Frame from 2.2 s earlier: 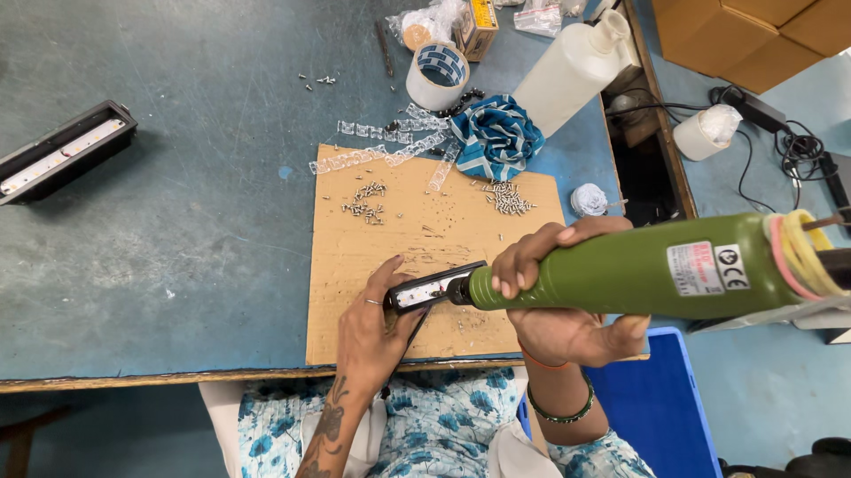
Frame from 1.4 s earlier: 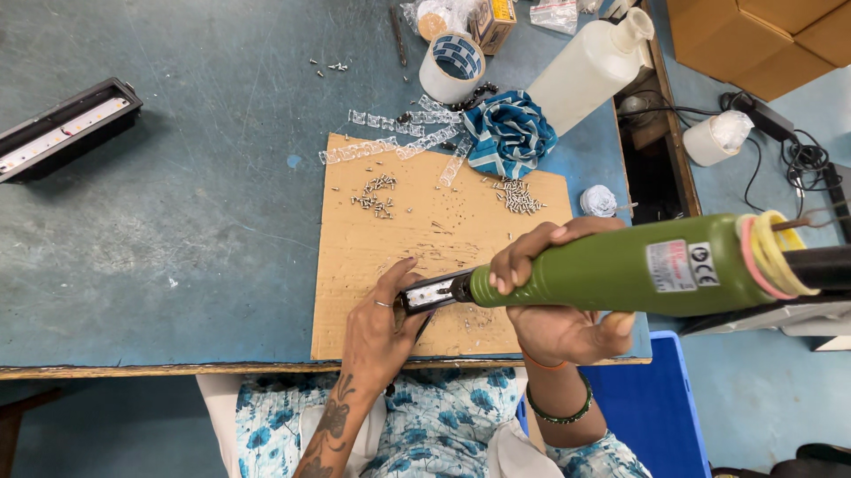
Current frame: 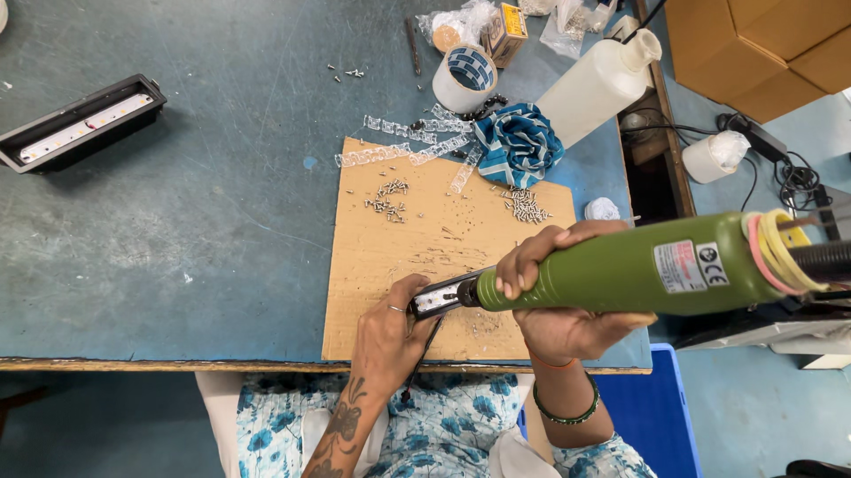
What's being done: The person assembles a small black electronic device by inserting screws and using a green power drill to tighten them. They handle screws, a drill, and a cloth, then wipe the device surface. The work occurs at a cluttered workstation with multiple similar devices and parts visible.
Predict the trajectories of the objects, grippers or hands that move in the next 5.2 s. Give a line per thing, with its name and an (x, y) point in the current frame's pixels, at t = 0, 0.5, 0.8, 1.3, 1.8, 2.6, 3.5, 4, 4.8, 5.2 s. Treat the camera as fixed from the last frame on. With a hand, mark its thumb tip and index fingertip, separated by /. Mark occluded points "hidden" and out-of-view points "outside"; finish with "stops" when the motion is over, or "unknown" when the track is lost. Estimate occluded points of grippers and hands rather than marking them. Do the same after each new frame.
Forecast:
green electric screwdriver: (638, 268) (628, 264) (624, 263) (641, 269) (702, 277) (817, 337) (849, 214) stops
black LED light housing with cable: (447, 295) (447, 295) (449, 292) (450, 294) (457, 293) (458, 293) (429, 322) (421, 320) (446, 304) (442, 305)
small metal screw: hidden hidden hidden hidden hidden hidden hidden hidden (517, 217) (527, 247)
left hand: (435, 312)/(420, 275) (436, 313)/(418, 276) (435, 312)/(421, 277) (438, 311)/(420, 276) (442, 316)/(429, 284) (434, 316)/(402, 278) (415, 333)/(415, 283) (416, 330)/(415, 276) (425, 325)/(417, 295) (420, 328)/(411, 296)
right hand: (656, 323)/(567, 247) (651, 320)/(565, 244) (645, 326)/(558, 245) (662, 321)/(571, 241) (733, 329)/(615, 243) (827, 364)/(754, 298) (461, 325)/(449, 316) (456, 315)/(451, 308) (525, 227)/(519, 223) (534, 254)/(530, 248)

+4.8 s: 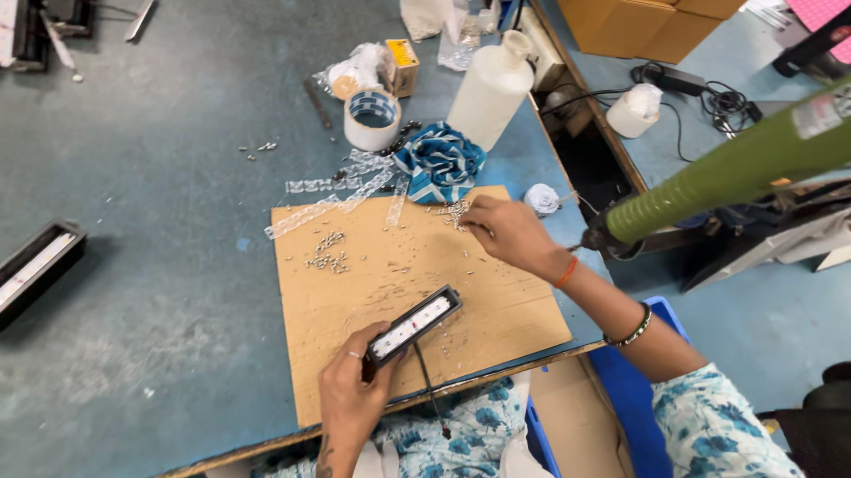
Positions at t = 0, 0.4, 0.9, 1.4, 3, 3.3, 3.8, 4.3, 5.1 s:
green electric screwdriver: (731, 170) (731, 170) (731, 170) (694, 145) hidden (580, 211) (710, 157) (720, 131) (718, 139)
black LED light housing with cable: (412, 325) (411, 326) (411, 331) (408, 326) (438, 323) (397, 335) (405, 338) (404, 335) (411, 330)
small metal screw: (459, 220) (482, 243) (491, 252) (484, 269) hidden hidden (505, 290) (511, 286) (550, 255)
left hand: (399, 352)/(382, 326) (396, 355)/(378, 329) (398, 354)/(379, 330) (394, 353)/(376, 326) (422, 352)/(407, 330) (383, 366)/(369, 340) (391, 364)/(374, 338) (389, 363)/(372, 336) (395, 359)/(379, 332)
right hand: (469, 227)/(464, 225) (489, 248)/(485, 244) (493, 253)/(493, 246) (494, 274)/(490, 256) (485, 261)/(484, 249) (511, 287)/(511, 276) (513, 298)/(514, 282) (513, 294)/(519, 277) (718, 212)/(670, 132)

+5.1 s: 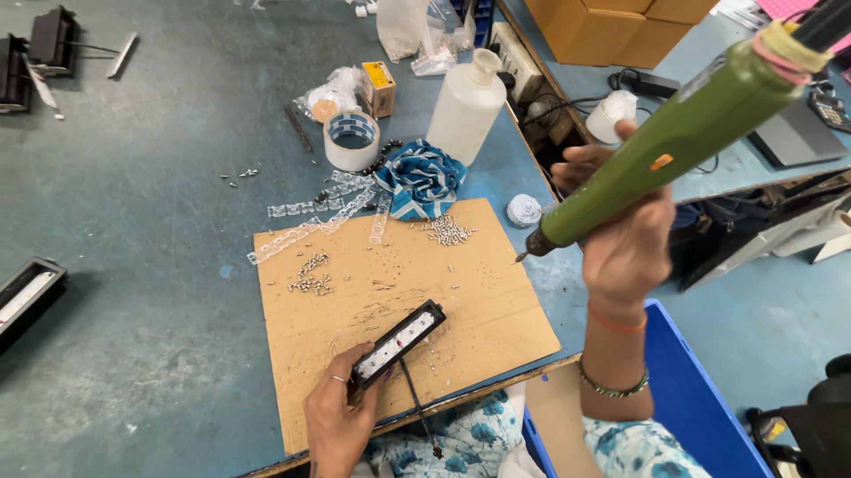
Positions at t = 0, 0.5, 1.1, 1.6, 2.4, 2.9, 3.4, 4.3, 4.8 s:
green electric screwdriver: (672, 143) (662, 176) (559, 290) (520, 276) (561, 278) (561, 286) (564, 282) (543, 275) (511, 278)
small metal screw: (517, 260) (490, 287) hidden hidden hidden hidden hidden hidden hidden
left hand: (382, 373)/(365, 346) (388, 375)/(370, 349) (388, 372)/(376, 345) (386, 372)/(374, 345) (395, 362)/(393, 351) (394, 361)/(396, 351) (400, 362)/(403, 350) (390, 375)/(393, 351) (396, 376)/(390, 350)
right hand: (660, 210)/(618, 140) (775, 209)/(634, 201) (624, 346)/(496, 288) (557, 330)/(464, 282) (622, 332)/(487, 285) (625, 340)/(493, 283) (630, 336)/(496, 295) (592, 326)/(485, 273) (551, 325)/(459, 279)

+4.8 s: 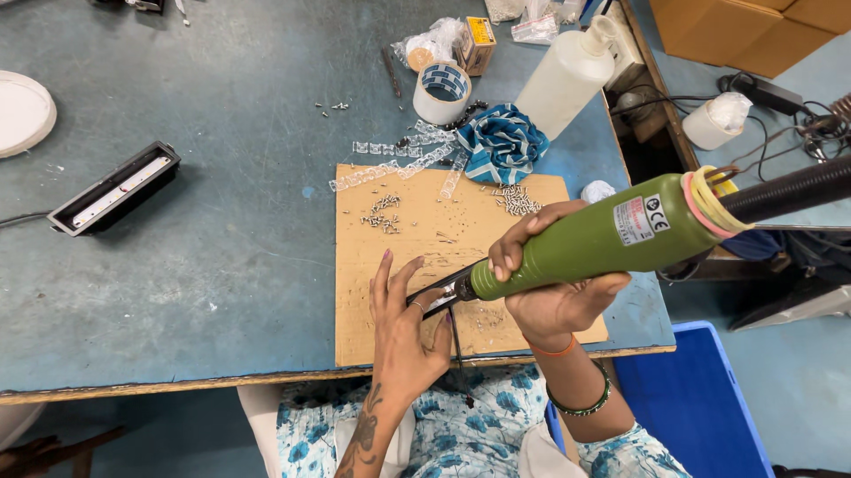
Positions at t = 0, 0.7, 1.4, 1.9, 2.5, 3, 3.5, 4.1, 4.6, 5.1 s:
green electric screwdriver: (598, 239) (562, 224) (573, 236) (589, 243) (597, 226) (677, 271) (696, 277) (723, 272) (704, 232) (683, 217)
black LED light housing with cable: (441, 295) (440, 298) (443, 291) (451, 287) (447, 296) (454, 299) (454, 299) (454, 299) (454, 299) (461, 288)
black LED light housing with cable: (116, 190) (116, 190) (116, 190) (116, 190) (116, 190) (116, 190) (233, 119) outside hidden hidden
left hand: (443, 321)/(442, 296) (442, 309)/(419, 279) (437, 305)/(412, 278) (434, 305)/(410, 278) (437, 314)/(420, 286) (172, 238)/(64, 212) (227, 162)/(207, 137) (327, 106)/(310, 60) (452, 324)/(420, 255) (442, 317)/(433, 277)
right hand: (636, 287)/(538, 234) (589, 267)/(509, 224) (583, 277)/(513, 234) (641, 284)/(537, 247) (620, 271)/(534, 235) (753, 310)/(651, 259) (734, 310)/(649, 264) (742, 303)/(668, 251) (711, 277)/(624, 231) (693, 261)/(611, 212)

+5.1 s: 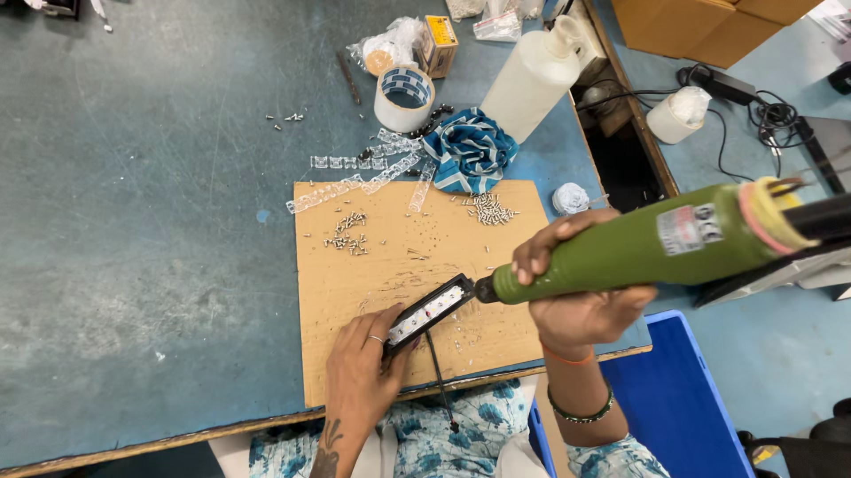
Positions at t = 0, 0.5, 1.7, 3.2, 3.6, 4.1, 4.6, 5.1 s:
green electric screwdriver: (645, 248) (681, 259) (617, 238) (620, 262) (631, 258) (590, 265) (582, 265) (582, 284)
right hand: (656, 299)/(574, 238) (731, 307)/(619, 259) (623, 277)/(533, 237) (622, 292)/(526, 250) (639, 312)/(532, 259) (588, 325)/(494, 274) (586, 323)/(490, 274) (576, 347)/(481, 290)

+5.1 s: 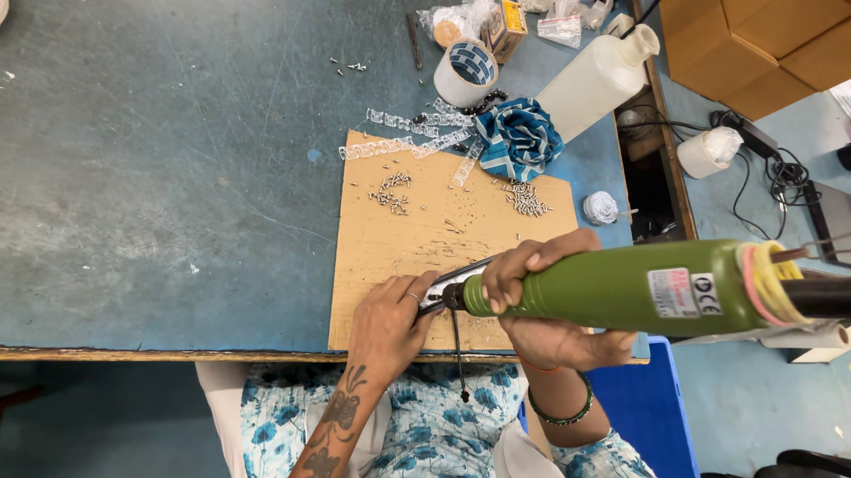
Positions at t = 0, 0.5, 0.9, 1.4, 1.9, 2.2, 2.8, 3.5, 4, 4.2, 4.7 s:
green electric screwdriver: (632, 288) (637, 290) (643, 303) (712, 275) (804, 238) stops
black LED light housing with cable: (452, 287) (456, 282) (459, 281) (455, 277) (437, 298) (438, 327) (438, 332) (421, 323) (436, 319) stops
left hand: (438, 311)/(434, 272) (435, 310)/(434, 270) (429, 312)/(433, 264) (430, 305)/(427, 266) (396, 324)/(416, 324) (402, 354)/(426, 355) (415, 376)/(426, 368) (387, 317)/(391, 303) (418, 291)/(426, 272) (422, 296)/(421, 271) (427, 301)/(414, 272)
right hand: (645, 334)/(546, 268) (642, 324)/(547, 261) (656, 327)/(552, 271) (771, 322)/(695, 242) (494, 339)/(523, 292) (455, 339)/(461, 295) (452, 323)/(446, 310) (467, 303)/(453, 314) (463, 302)/(462, 297) (459, 302)/(457, 296) (462, 297)/(457, 290)

